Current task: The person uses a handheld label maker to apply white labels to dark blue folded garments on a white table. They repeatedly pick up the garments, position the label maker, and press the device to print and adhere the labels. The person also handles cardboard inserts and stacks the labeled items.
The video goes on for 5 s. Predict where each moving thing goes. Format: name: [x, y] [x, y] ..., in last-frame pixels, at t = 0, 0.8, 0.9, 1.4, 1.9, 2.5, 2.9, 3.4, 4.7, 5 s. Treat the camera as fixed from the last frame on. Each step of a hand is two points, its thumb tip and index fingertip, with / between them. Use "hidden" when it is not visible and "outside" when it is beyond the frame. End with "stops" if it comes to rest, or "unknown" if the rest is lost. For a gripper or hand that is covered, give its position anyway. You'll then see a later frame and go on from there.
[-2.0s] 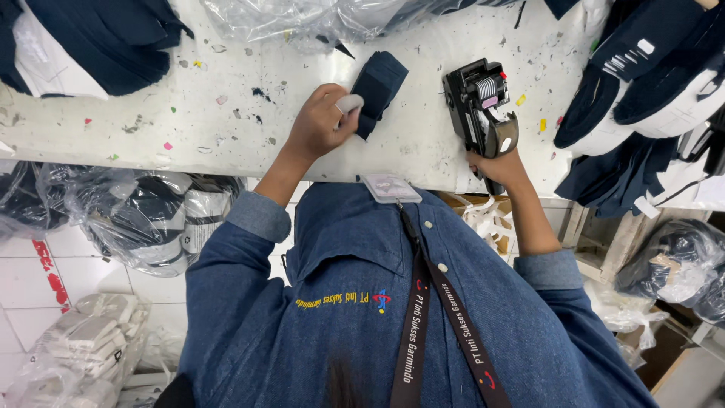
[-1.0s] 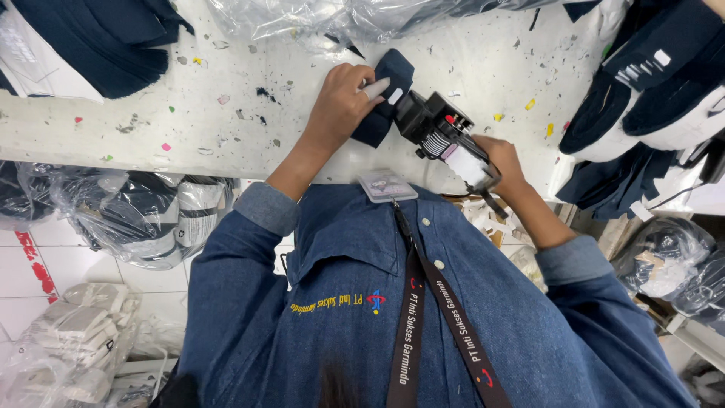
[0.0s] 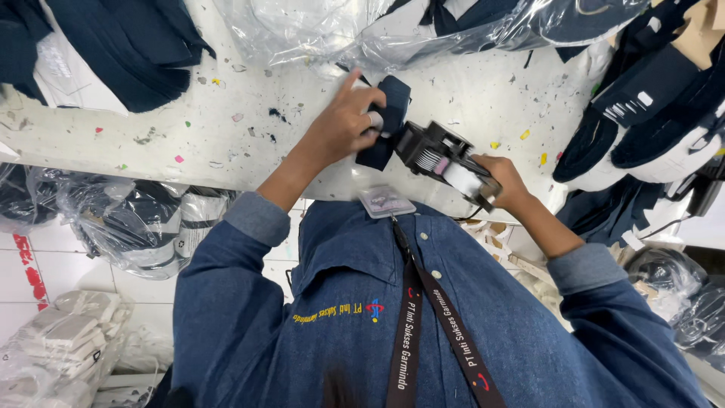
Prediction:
black handheld label gun: [442, 159] [429, 151] [440, 155] [433, 151] [442, 158] [435, 151] [458, 146] [463, 173] [451, 179] [453, 181]
small stack of dark blue fabric pieces: [384, 120] [377, 123] [377, 122] [378, 127] [376, 124] [375, 128] [376, 125] [399, 141] [399, 135] [400, 134]
left hand: [381, 129]/[375, 128] [378, 118]/[367, 119] [375, 124]/[369, 125] [377, 120]/[365, 120] [371, 133]/[371, 123] [374, 124]/[361, 126] [378, 112]/[374, 116] [401, 131]/[393, 133] [403, 153]/[391, 146] [402, 152]/[403, 141]
right hand: [461, 185]/[470, 178] [442, 171]/[447, 152] [464, 176]/[462, 158] [452, 175]/[453, 153] [456, 169]/[457, 161] [448, 166]/[454, 159] [454, 173]/[450, 149] [457, 201]/[472, 204] [472, 185]/[469, 184] [454, 191]/[454, 172]

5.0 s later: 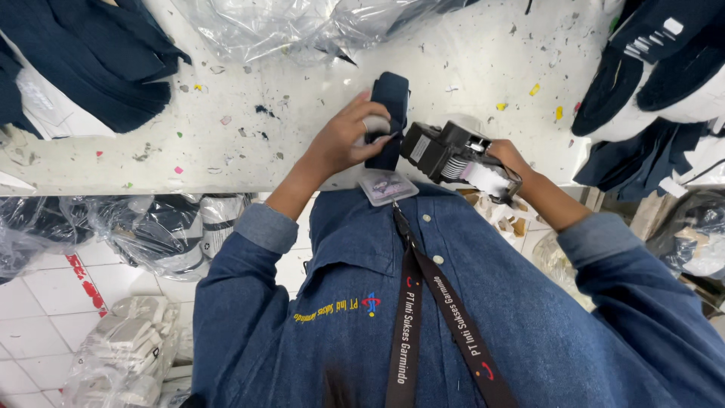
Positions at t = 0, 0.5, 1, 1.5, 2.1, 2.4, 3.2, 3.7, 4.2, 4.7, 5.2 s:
black handheld label gun: [457, 158] [449, 148] [447, 147] [437, 148] [503, 115] [508, 118] [512, 131] [512, 131] [512, 131] [502, 103] [474, 148]
small stack of dark blue fabric pieces: [386, 119] [385, 127] [384, 130] [384, 131] [405, 124] [404, 128] [392, 129] [399, 131] [393, 129] [407, 119] [397, 118]
left hand: [391, 137]/[390, 126] [384, 125]/[379, 123] [381, 124]/[373, 122] [379, 129]/[367, 128] [400, 149]/[385, 97] [423, 147]/[374, 126] [397, 149]/[369, 119] [402, 144]/[384, 109] [393, 141]/[374, 113] [410, 156]/[401, 130] [395, 108]/[398, 95]
right hand: [457, 169]/[456, 148] [474, 174]/[474, 150] [473, 166]/[473, 149] [461, 165]/[460, 146] [492, 156]/[508, 145] [510, 129]/[560, 100] [384, 134]/[411, 88] [392, 128]/[419, 97] [390, 121]/[396, 83] [492, 158]/[518, 148] [459, 190]/[469, 183]

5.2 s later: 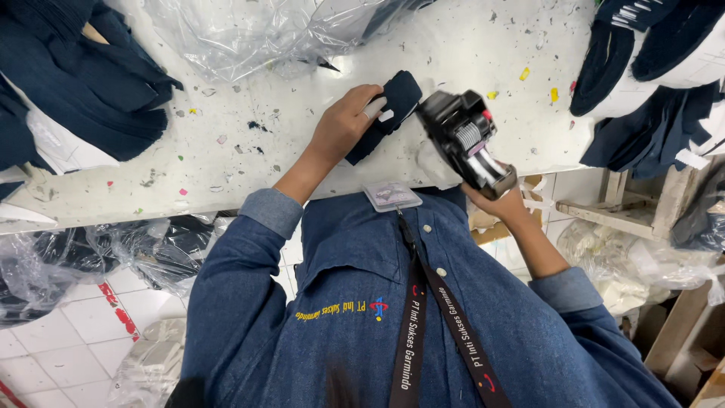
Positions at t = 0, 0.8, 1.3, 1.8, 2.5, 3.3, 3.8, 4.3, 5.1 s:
black handheld label gun: [466, 138] [447, 166] [442, 172] [441, 164] [429, 154] [430, 154] [433, 152] [431, 153] [443, 170]
small stack of dark blue fabric pieces: [383, 117] [384, 99] [380, 104] [382, 111] [376, 115] [373, 115] stops
left hand: [380, 106]/[380, 94] [383, 122]/[383, 116] [379, 120]/[373, 116] [386, 105]/[384, 101] [384, 104]/[375, 101] [380, 102]/[370, 104] [380, 110]/[373, 105] [377, 96]/[369, 99] [379, 119]/[375, 120]
right hand: [456, 182]/[466, 174] [468, 172]/[477, 182] [470, 176]/[475, 189] [461, 201]/[465, 182] [445, 173]/[450, 165] [445, 170]/[453, 163] [448, 167]/[455, 167] [451, 170]/[447, 166] [448, 191]/[458, 190]

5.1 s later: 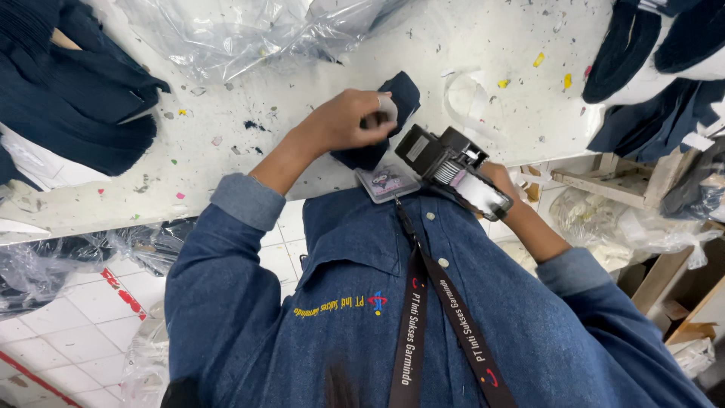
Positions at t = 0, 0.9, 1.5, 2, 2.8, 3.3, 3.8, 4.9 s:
black handheld label gun: [453, 168] [458, 160] [449, 148] [488, 98] [487, 96] [474, 115] [462, 142] [431, 126]
small stack of dark blue fabric pieces: [381, 121] [376, 120] [380, 110] [388, 114] [383, 109] [374, 110] [367, 107] [361, 122]
left hand: [393, 127]/[388, 128] [391, 115]/[388, 116] [380, 148]/[373, 140] [382, 138]/[383, 115] [376, 145]/[352, 125] [376, 96]/[366, 106] [381, 103]/[367, 100] [376, 105]/[365, 100]
right hand: [459, 189]/[468, 187] [461, 186]/[473, 173] [444, 166]/[467, 169] [483, 142]/[514, 137] [476, 150]/[520, 110] [444, 165]/[460, 137] [460, 176]/[473, 178] [447, 167]/[456, 160]

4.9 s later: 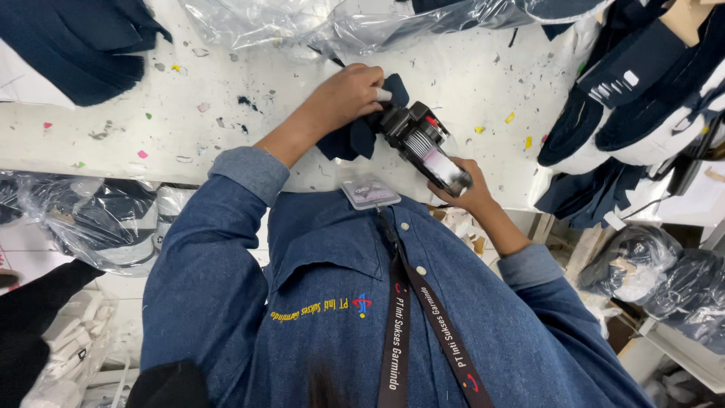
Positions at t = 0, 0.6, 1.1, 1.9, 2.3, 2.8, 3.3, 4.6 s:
black handheld label gun: [421, 145] [424, 141] [456, 135] [469, 114] [469, 114] [469, 114] [469, 114] [462, 148]
small stack of dark blue fabric pieces: [362, 122] [365, 121] [375, 117] [372, 134] [379, 132] [375, 122] [374, 125] [369, 166]
left hand: [380, 110]/[371, 103] [359, 174]/[351, 158] [384, 117]/[365, 116] [366, 188]/[351, 181] [380, 160]/[348, 127] [371, 154]/[341, 122] [366, 158]/[343, 130] [375, 225]/[355, 214]
right hand: [428, 184]/[437, 180] [435, 172]/[446, 169] [444, 180]/[459, 155] [462, 157]/[511, 150] [495, 161]/[522, 149] [478, 149]/[512, 90] [483, 151]/[515, 115] [451, 185]/[454, 172]

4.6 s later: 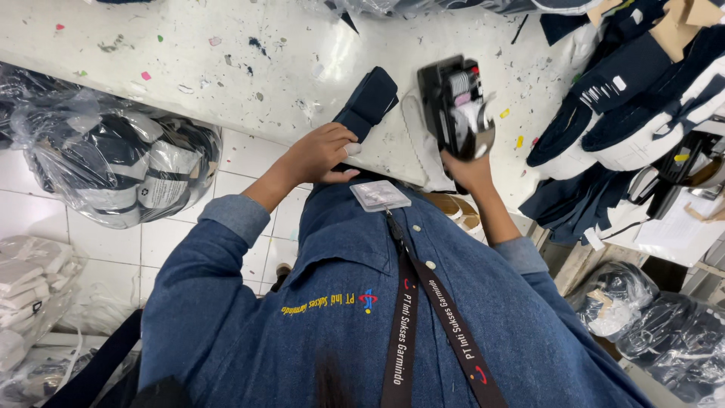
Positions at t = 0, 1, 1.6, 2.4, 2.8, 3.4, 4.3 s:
black handheld label gun: [455, 108] [426, 140] [421, 130] [416, 130] [421, 142] [419, 134] [420, 136]
left hand: [359, 171]/[341, 157] [369, 89]/[358, 91] [375, 87]/[368, 86] [372, 91]/[369, 92] [372, 100]/[366, 97] [367, 85]/[356, 91] [372, 94]/[364, 96]
right hand: [440, 148]/[445, 139] [438, 174]/[440, 164] [426, 165]/[436, 164] [429, 168]/[441, 161] [445, 177]/[453, 166] [432, 170]/[435, 155] [440, 166]/[435, 148]

